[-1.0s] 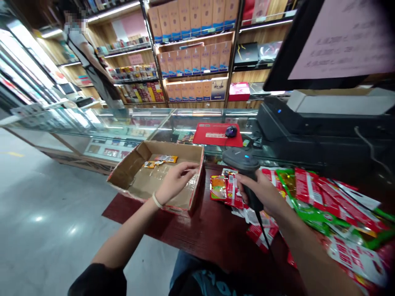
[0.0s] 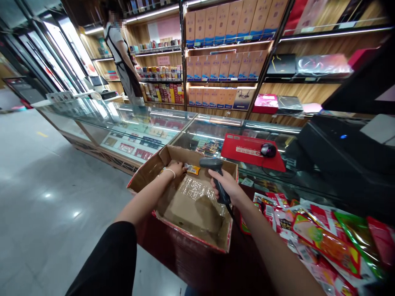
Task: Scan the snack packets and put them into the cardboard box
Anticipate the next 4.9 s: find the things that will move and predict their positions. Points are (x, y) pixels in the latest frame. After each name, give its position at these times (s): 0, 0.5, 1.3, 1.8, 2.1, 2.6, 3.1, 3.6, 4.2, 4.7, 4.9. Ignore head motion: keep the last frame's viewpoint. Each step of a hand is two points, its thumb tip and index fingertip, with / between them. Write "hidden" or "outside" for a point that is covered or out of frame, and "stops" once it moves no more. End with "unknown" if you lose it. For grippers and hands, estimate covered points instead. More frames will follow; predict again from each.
black handheld barcode scanner: (214, 171) (219, 170) (277, 198) outside outside outside outside (364, 246) (231, 186) stops
small pink and white snack packet: hidden hidden (213, 167) (282, 197) (286, 198) (285, 202) (274, 265) stops
left hand: (186, 168)/(183, 166) (185, 172)/(184, 164) (218, 170)/(220, 170) (292, 206)/(288, 205) (296, 210)/(292, 206) (296, 210)/(291, 206) (291, 228)/(285, 212) (289, 209)/(280, 190) (195, 175)/(198, 172) (197, 180)/(194, 178) (195, 178)/(193, 177)
right hand: (209, 170)/(214, 175) (213, 170)/(217, 173) (272, 204)/(269, 203) outside/(383, 267) outside outside outside (351, 253)/(350, 262) (227, 190)/(230, 195) stops

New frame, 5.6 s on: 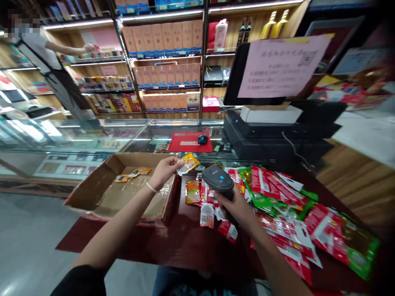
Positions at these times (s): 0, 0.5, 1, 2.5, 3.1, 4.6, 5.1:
black handheld barcode scanner: (197, 181) (232, 191) (267, 187) (155, 162) (152, 164) (254, 211) (259, 222)
small yellow snack packet: (188, 163) (203, 166) (224, 192) hidden hidden (219, 205) (219, 205)
small yellow snack packet: (134, 174) (134, 174) (134, 174) (132, 174) (142, 174) (216, 178) (211, 183)
left hand: (185, 163)/(181, 166) (202, 167)/(199, 168) (217, 190)/(216, 192) (131, 172)/(130, 170) (139, 180)/(141, 172) (215, 183)/(212, 183) (209, 188)/(205, 186)

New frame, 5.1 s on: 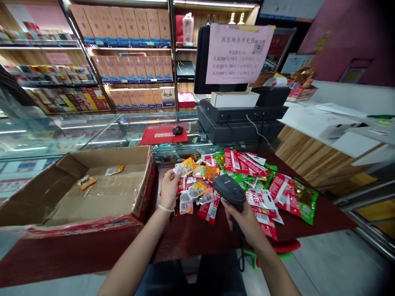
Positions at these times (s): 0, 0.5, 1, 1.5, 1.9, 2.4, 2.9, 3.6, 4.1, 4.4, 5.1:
black handheld barcode scanner: (230, 195) (218, 192) (187, 175) (116, 167) (112, 169) (122, 166) (181, 163) (207, 182) (208, 185) (211, 183) (155, 167)
small yellow snack packet: (185, 168) (170, 180) (157, 188) (157, 188) (157, 188) (157, 188) (157, 188) hidden hidden hidden hidden
small yellow snack packet: (86, 182) (86, 182) (86, 182) (86, 182) (90, 183) (93, 174) (131, 163) (178, 175) (175, 175) (174, 180) (169, 184)
left hand: (183, 172)/(180, 172) (174, 186)/(170, 178) (134, 179)/(142, 173) (78, 182)/(78, 179) (91, 191)/(90, 183) (92, 177)/(90, 177) (127, 165)/(125, 167) (175, 173)/(174, 172) (171, 173)/(169, 170) (170, 176)/(169, 169) (99, 160)/(102, 155)
right hand: (223, 202)/(227, 203) (211, 200)/(216, 197) (179, 183)/(187, 188) (106, 175)/(120, 176) (105, 175)/(119, 179) (114, 171)/(126, 174) (171, 170)/(179, 174) (203, 193)/(206, 182) (202, 193)/(205, 190) (205, 191)/(210, 192) (145, 175)/(153, 178)

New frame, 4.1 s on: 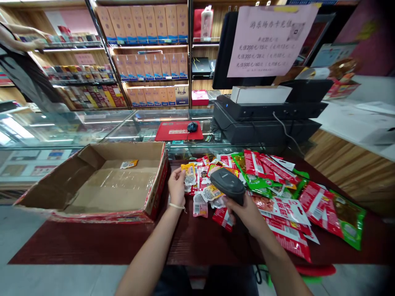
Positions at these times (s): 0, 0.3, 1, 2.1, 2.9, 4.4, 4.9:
black handheld barcode scanner: (229, 187) (233, 186) (173, 163) (140, 163) (220, 185) (236, 179) (254, 211)
small yellow snack packet: (189, 173) (188, 179) (182, 182) (182, 182) (182, 182) hidden hidden
small yellow snack packet: (129, 164) (129, 164) (129, 164) (132, 168) (177, 157) (188, 179) (184, 183)
left hand: (186, 171)/(184, 168) (184, 173)/(183, 167) (116, 152)/(119, 148) (132, 174)/(130, 169) (179, 161)/(180, 157) (188, 181)/(191, 175) (189, 215)/(193, 211)
right hand: (222, 196)/(225, 193) (226, 195)/(230, 196) (162, 171)/(169, 175) (132, 169)/(142, 172) (210, 198)/(214, 186) (230, 184)/(232, 190) (245, 219)/(245, 227)

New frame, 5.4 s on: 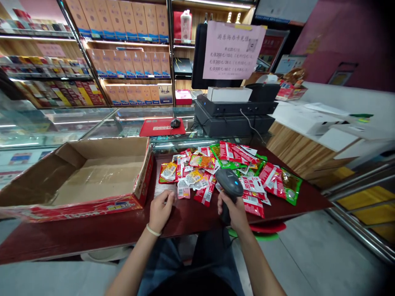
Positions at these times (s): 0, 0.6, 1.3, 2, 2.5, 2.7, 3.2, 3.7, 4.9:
black handheld barcode scanner: (228, 187) (229, 180) (201, 156) (194, 165) (196, 155) (192, 143) (159, 145) (165, 141) (232, 143)
small yellow snack packet: (194, 177) (197, 175) (171, 160) (169, 157) (172, 154) (162, 147) (110, 160) (127, 174) (128, 174)
left hand: (174, 195)/(175, 200) (194, 181)/(197, 171) (171, 159)/(171, 158) (171, 160)/(168, 154) (172, 158)/(168, 153) (161, 154)/(156, 146) (112, 164)/(112, 159) (122, 172)/(125, 167) (202, 170)/(210, 159)
right hand: (221, 192)/(222, 198) (221, 186)/(222, 192) (196, 160)/(200, 168) (189, 171)/(194, 173) (190, 161)/(196, 167) (184, 149)/(189, 156) (152, 151)/(158, 154) (159, 148)/(165, 151) (228, 145)/(229, 151)

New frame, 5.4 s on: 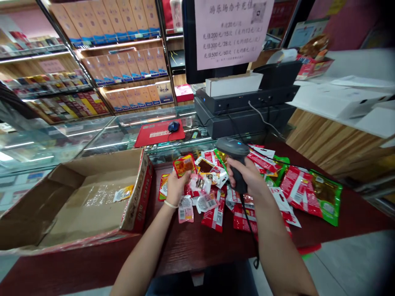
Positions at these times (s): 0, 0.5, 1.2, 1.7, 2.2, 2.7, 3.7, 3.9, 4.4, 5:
black handheld barcode scanner: (234, 155) (220, 160) (205, 170) (209, 165) (179, 172) (129, 175) (225, 134) (226, 134) (216, 136) (205, 137)
red-edged orange snack packet: (185, 166) (172, 165) (171, 161) (172, 161) (86, 170) (107, 196) (111, 198) stops
small pink snack packet with black label: (198, 184) (177, 216) stops
small pink and clear snack packet: hidden hidden hidden hidden hidden hidden hidden (187, 173) (174, 150) (164, 158)
left hand: (191, 172)/(191, 169) (175, 171)/(171, 163) (170, 169)/(170, 167) (169, 169)/(170, 164) (77, 178)/(78, 169) (98, 198)/(103, 188) (186, 166)/(186, 157) (195, 176)/(187, 163) (180, 154)/(173, 145) (158, 148)/(168, 148)
right hand: (228, 159)/(231, 164) (212, 166)/(217, 171) (199, 179)/(205, 180) (202, 173)/(210, 183) (168, 181)/(181, 183) (121, 185)/(134, 181) (216, 141)/(218, 140) (220, 141)/(220, 141) (210, 142)/(212, 143) (199, 145)/(203, 146)

